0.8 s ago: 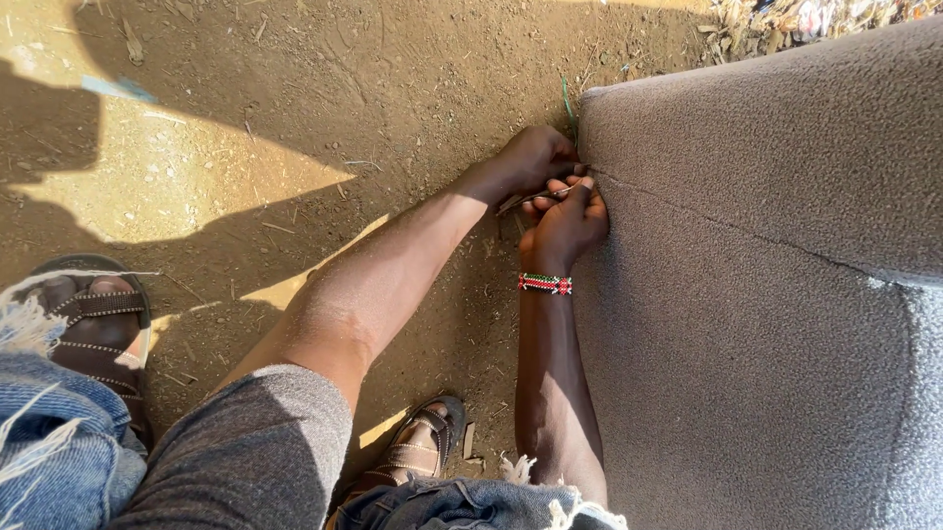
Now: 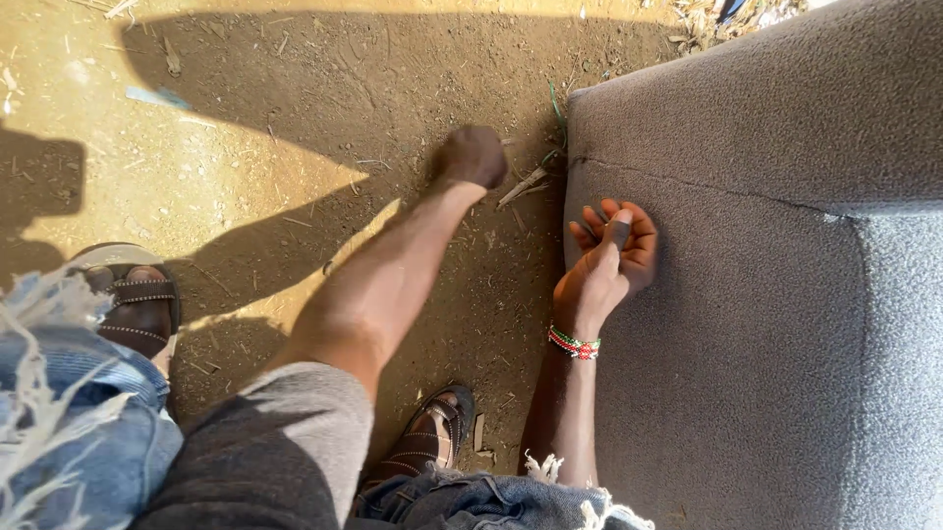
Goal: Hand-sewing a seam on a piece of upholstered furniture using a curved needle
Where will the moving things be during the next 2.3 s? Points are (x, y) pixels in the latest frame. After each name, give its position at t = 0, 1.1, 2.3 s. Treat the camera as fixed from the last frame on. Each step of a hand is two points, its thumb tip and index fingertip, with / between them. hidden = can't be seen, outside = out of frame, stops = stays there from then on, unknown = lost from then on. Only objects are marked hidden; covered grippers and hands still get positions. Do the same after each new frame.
curved metal needle: (607, 221) (557, 183) hidden
left hand: (500, 161)/(497, 165) (557, 155)/(561, 177) (568, 174)/(564, 182)
right hand: (628, 218)/(628, 211) (573, 212)/(552, 217) (560, 193)/(554, 196)

